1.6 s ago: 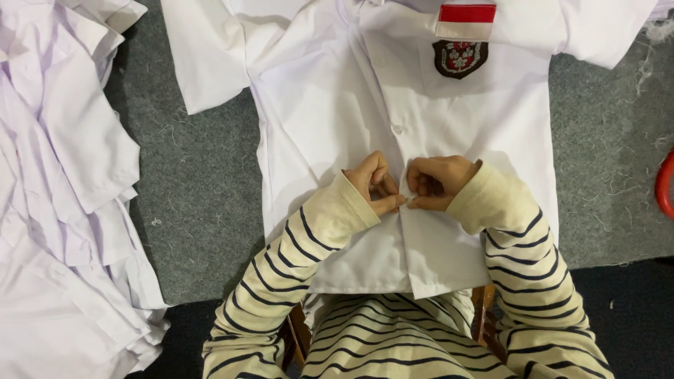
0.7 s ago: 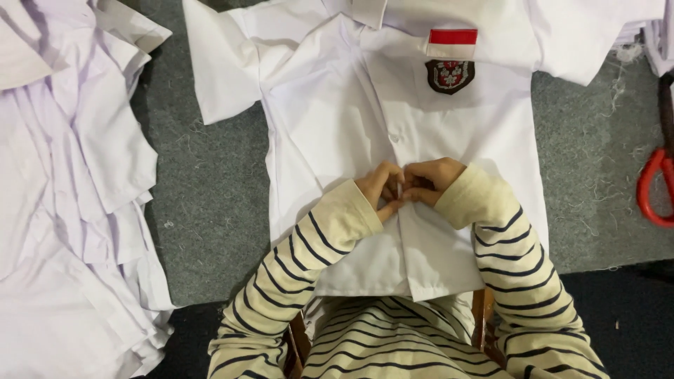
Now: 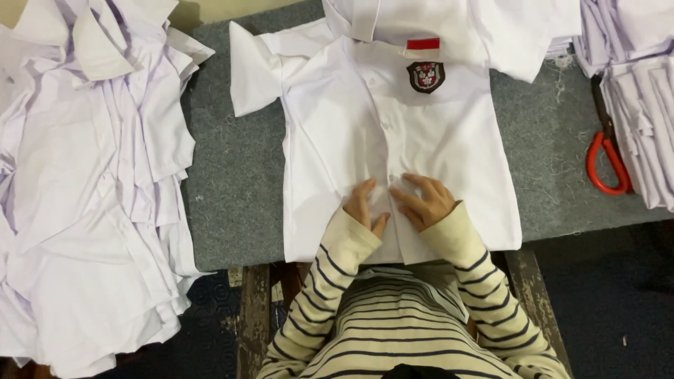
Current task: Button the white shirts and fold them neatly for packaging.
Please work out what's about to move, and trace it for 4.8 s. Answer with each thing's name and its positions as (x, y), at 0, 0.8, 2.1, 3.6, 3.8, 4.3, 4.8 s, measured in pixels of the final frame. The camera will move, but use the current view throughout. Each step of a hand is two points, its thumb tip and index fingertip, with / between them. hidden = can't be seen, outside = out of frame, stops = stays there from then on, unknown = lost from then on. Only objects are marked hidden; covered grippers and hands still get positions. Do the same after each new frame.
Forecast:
white short-sleeved shirt with badge: (392, 121) (384, 128) (391, 132) (392, 143) (392, 140) stops
left hand: (386, 217)/(372, 179) (288, 238)/(284, 241) (390, 271)/(378, 261) (370, 65)/(357, 70) (378, 64)/(366, 70) (378, 60)/(365, 68) (397, 163)/(396, 154)
right hand: (399, 208)/(392, 194) (511, 225)/(516, 230) (432, 271)/(433, 251) (405, 281)/(408, 271) (400, 278)/(412, 269) (399, 277)/(416, 269) (414, 275)/(427, 254)

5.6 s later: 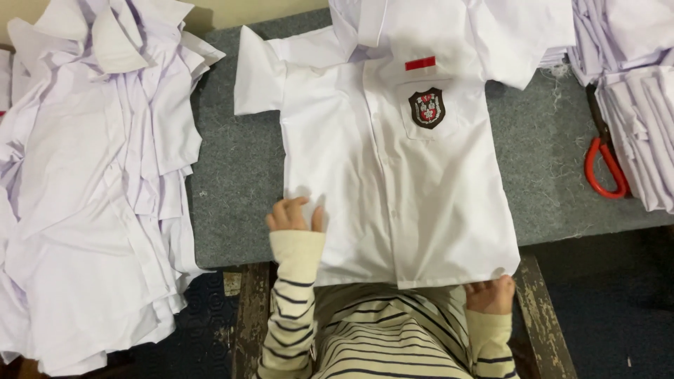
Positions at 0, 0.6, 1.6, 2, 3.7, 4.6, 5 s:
white short-sleeved shirt with badge: (390, 145) (388, 172) (382, 179) (381, 179) (378, 166) hidden hidden
left hand: (319, 210)/(302, 203) (286, 267)/(275, 262) (277, 173)/(262, 159) (263, 164)/(234, 145) (285, 76)/(280, 73) unknown
right hand: (496, 275)/(491, 273) (538, 307)/(540, 310) (510, 160)/(516, 146) (523, 128)/(548, 120) (450, 32)/(462, 34) unknown

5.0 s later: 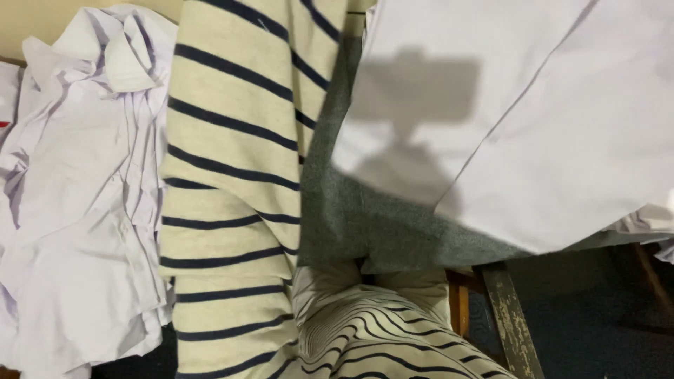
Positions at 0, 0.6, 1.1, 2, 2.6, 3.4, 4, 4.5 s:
white short-sleeved shirt with badge: hidden (495, 108) (398, 149) (391, 168) (388, 170) (396, 192) (390, 204) (388, 199)

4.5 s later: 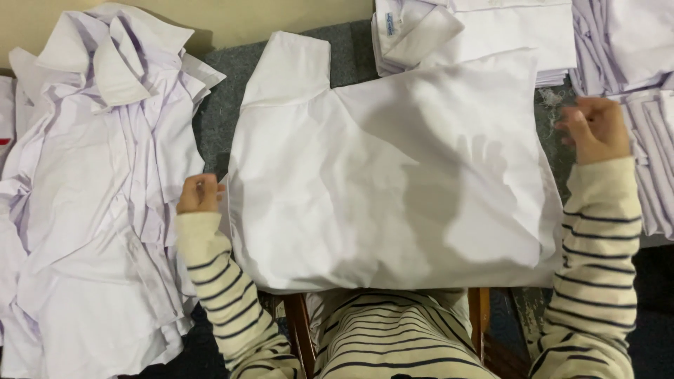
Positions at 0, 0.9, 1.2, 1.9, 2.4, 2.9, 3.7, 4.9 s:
left hand: (212, 179)/(213, 179) (236, 109)/(235, 122) (238, 101)/(238, 109) (257, 98)/(252, 91) (300, 124)/(296, 110) (320, 103)/(324, 99) (276, 86)/(273, 79) (271, 80)/(272, 77)
right hand: (575, 110)/(582, 105) (548, 45)/(542, 58) (534, 47)/(539, 63) (539, 52)/(546, 50) (535, 53)/(542, 47) (529, 56)/(538, 50) (535, 55)/(543, 48) (514, 47)/(510, 50)

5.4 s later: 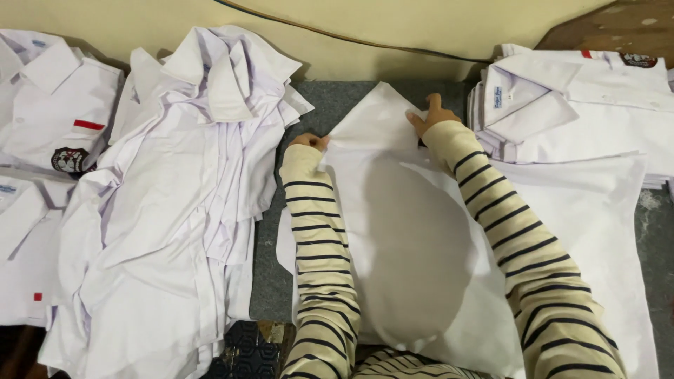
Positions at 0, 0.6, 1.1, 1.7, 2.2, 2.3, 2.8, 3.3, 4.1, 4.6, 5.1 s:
white short-sleeved shirt with badge: (453, 258) (448, 258) (447, 253) (443, 259) (441, 258) (442, 256) (442, 256) (438, 254) (442, 254) (440, 260) (436, 260)
left hand: (326, 139)/(323, 145) (335, 134)/(326, 134) (330, 129)/(326, 132) (346, 123)/(344, 112) (377, 126)/(368, 106) (377, 127)/(368, 104) (378, 129)/(368, 105) (378, 127)/(368, 102) (376, 131)/(361, 102) (321, 109)/(319, 107) (364, 125)/(372, 107)
right hand: (412, 116)/(428, 104) (385, 117)/(383, 103) (360, 122)/(361, 103) (359, 106)/(364, 83) (378, 117)/(383, 97) (377, 115)/(384, 94) (386, 105)/(403, 74) (385, 105)/(393, 77) (363, 109)/(364, 88) (374, 101)/(371, 88) (377, 97)/(373, 95)

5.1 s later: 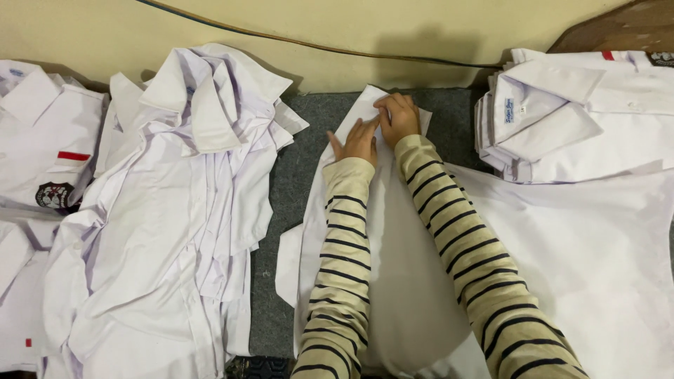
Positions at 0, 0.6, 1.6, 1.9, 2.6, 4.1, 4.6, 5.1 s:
white short-sleeved shirt with badge: (451, 279) (447, 278) (439, 275) (440, 276) (457, 282) (432, 272) (420, 266) (433, 282)
left hand: (369, 138)/(376, 119) (353, 139)/(340, 124) (363, 141)/(354, 115) (366, 139)/(354, 114) (356, 136)/(346, 114) (396, 171)/(405, 160) (394, 208)/(390, 191) (319, 251)/(304, 227)
right hand: (382, 108)/(377, 107) (369, 122)/(361, 127) (361, 120)/(370, 97) (361, 121)/(375, 97) (409, 233)/(405, 194) (607, 178)/(616, 173) (519, 218)/(535, 201) (474, 267)/(502, 235)

